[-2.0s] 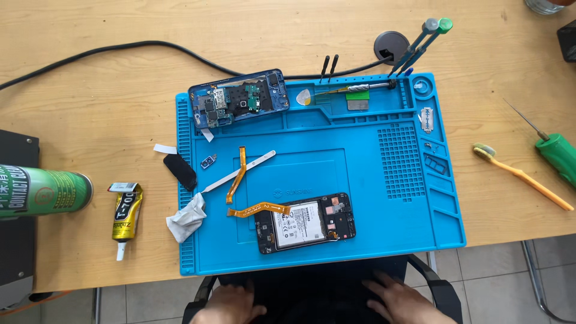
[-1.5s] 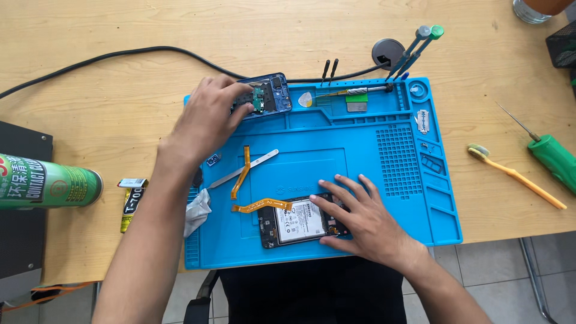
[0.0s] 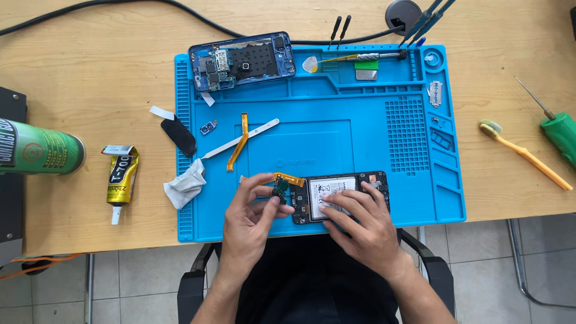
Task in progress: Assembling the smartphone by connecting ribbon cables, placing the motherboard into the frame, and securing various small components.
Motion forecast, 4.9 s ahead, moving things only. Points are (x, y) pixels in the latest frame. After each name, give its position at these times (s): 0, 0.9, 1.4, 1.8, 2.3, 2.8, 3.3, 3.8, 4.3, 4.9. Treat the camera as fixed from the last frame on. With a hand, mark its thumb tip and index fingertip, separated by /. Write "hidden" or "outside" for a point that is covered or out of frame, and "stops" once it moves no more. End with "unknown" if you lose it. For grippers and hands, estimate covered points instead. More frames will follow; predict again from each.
small green circuit board: (281, 189) (288, 195) (298, 204) stops
left hand: (277, 200)/(273, 176) (287, 205)/(286, 176) (299, 217)/(295, 187) (302, 218)/(301, 203) (289, 237)/(304, 217) (288, 237)/(302, 217) (292, 234)/(302, 217) (293, 232)/(302, 215) (292, 232)/(303, 216) (280, 193)/(290, 169)
right hand: (323, 223)/(324, 207) (315, 227)/(301, 210) (314, 239)/(307, 230) (312, 240)/(307, 229) (327, 220)/(319, 206) (323, 220)/(312, 208) (325, 221)/(317, 208) (324, 223)/(309, 208) (328, 223)/(310, 209) (330, 224)/(314, 208)

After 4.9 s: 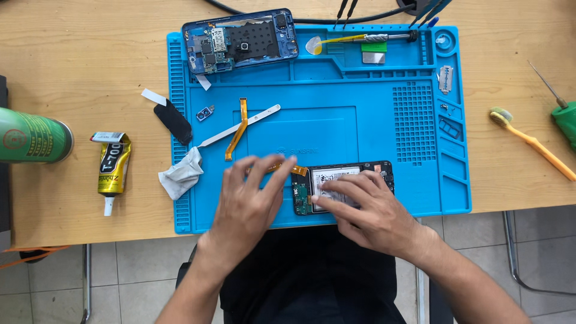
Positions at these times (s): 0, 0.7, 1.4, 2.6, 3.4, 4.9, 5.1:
wide orange ribbon cable: (277, 167) (236, 179) (242, 176) stops
left hand: (282, 184)/(293, 159) (242, 175)/(245, 167) (275, 199)/(273, 184) (296, 218)/(303, 203) (294, 215)/(302, 199) (298, 228)/(307, 208) (292, 225)/(304, 206)
right hand: (334, 216)/(318, 200) (323, 212)/(317, 175) (332, 223)/(331, 198) (317, 229)/(311, 213) (314, 228)/(308, 213) (321, 228)/(318, 212) (318, 225)/(313, 208)

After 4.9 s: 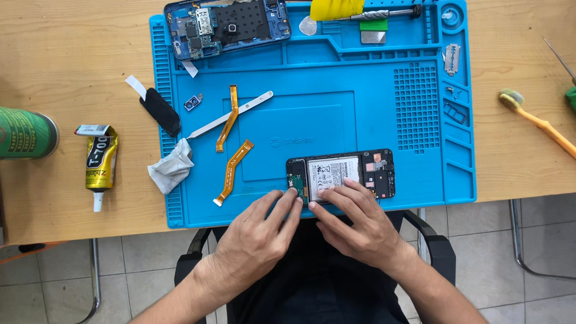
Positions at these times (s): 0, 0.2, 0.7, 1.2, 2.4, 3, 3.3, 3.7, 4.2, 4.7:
black phone frame with battery: (340, 177) (341, 178) (340, 177) (338, 177) (385, 147) (381, 158) (381, 158) (380, 158) (380, 160) (379, 164)
left hand: (293, 220)/(301, 200) (287, 217)/(299, 198) (278, 216)/(295, 198) (288, 221)/(300, 204) (355, 158)/(363, 133) (349, 154)/(361, 140) (347, 155)/(361, 141) (347, 155)/(360, 141) (354, 162)/(360, 148) (356, 162)/(363, 154)
right hand: (317, 221)/(313, 204) (314, 217)/(307, 201) (313, 219)/(304, 202) (320, 212)/(309, 200) (374, 156)/(402, 122) (358, 154)/(368, 138) (357, 153)/(367, 139) (355, 151)/(367, 140) (355, 157)/(369, 146) (356, 160)/(370, 154)

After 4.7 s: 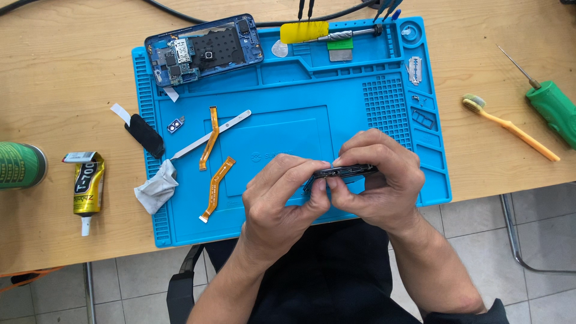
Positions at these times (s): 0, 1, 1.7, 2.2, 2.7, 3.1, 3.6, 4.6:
black phone frame with battery: (344, 174) (345, 172) (343, 173) (341, 186) (343, 193) (345, 196) (355, 203) (326, 199)
left hand: (322, 173)/(327, 166) (319, 175)/(329, 162) (311, 177)/(322, 167) (322, 194)/(325, 198) (329, 204)/(319, 186) (331, 201)/(324, 188) (314, 184)/(321, 158) (308, 174)/(313, 160)
right hand: (324, 171)/(335, 165) (324, 170)/(337, 163) (324, 170)/(336, 162) (325, 183)/(336, 176) (326, 193)/(339, 184) (328, 197)/(340, 187) (345, 174)/(353, 132) (336, 166)/(327, 149)

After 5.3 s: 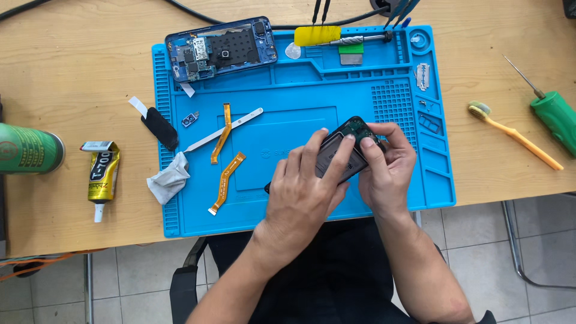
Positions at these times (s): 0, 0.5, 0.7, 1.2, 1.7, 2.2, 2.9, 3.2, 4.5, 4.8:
black phone frame with battery: (328, 160) (314, 182) stops
wide orange ribbon cable: (225, 180) (225, 180) (225, 180) (230, 167) (244, 185) (319, 181) (323, 176) (324, 175) (319, 171) (314, 152)
left hand: (342, 182)/(351, 139) (323, 208)/(352, 166) (322, 206)/(348, 167) (242, 167)/(236, 156) (235, 176)/(235, 171) (298, 195)/(295, 181) (327, 204)/(332, 175) (329, 203)/(329, 176) (329, 200)/(330, 173) (310, 164)/(328, 152)
right hand: (369, 138)/(368, 128) (374, 172)/(368, 158) (363, 186)/(353, 181) (361, 191)/(351, 179) (371, 182)/(370, 168) (362, 194)/(362, 181) (343, 204)/(347, 176) (351, 201)/(356, 171) (359, 189)/(359, 165) (362, 188)/(361, 169)

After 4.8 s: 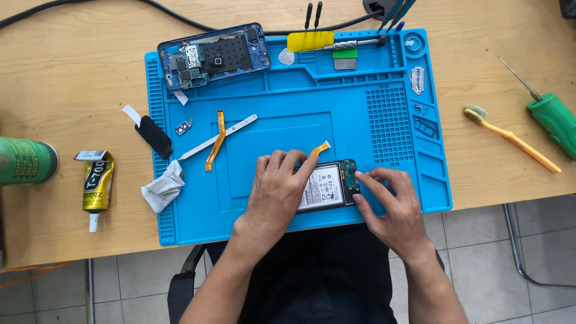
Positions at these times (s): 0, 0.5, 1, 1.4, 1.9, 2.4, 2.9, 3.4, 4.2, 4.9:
wide orange ribbon cable: (308, 158) (279, 156) stops
phone motherboard: (186, 66) (186, 66) (184, 64) (313, 144) (375, 48) (364, 67) (357, 69) (356, 68) (330, 86) (330, 89)
small square camera module: (218, 61) (218, 61) (218, 61) (218, 61) (218, 61) (218, 61) (218, 61) (232, 41) (309, 89) (311, 83)
left hand: (304, 171)/(321, 160) (198, 98)/(197, 75) (198, 94)/(183, 46) (296, 176)/(324, 119) (123, 106)/(122, 104) (151, 99)/(142, 73) (207, 85)/(197, 75) (228, 36)/(238, 43) (303, 88)/(307, 81) (306, 93)/(310, 69)
right hand: (357, 194)/(355, 176) (355, 195)/(354, 178) (343, 204)/(346, 169) (312, 156)/(305, 122) (368, 49)/(374, 41) (355, 69)/(366, 60) (350, 73)/(357, 61) (350, 69)/(354, 65) (325, 87)/(330, 85) (316, 101)/(319, 87)

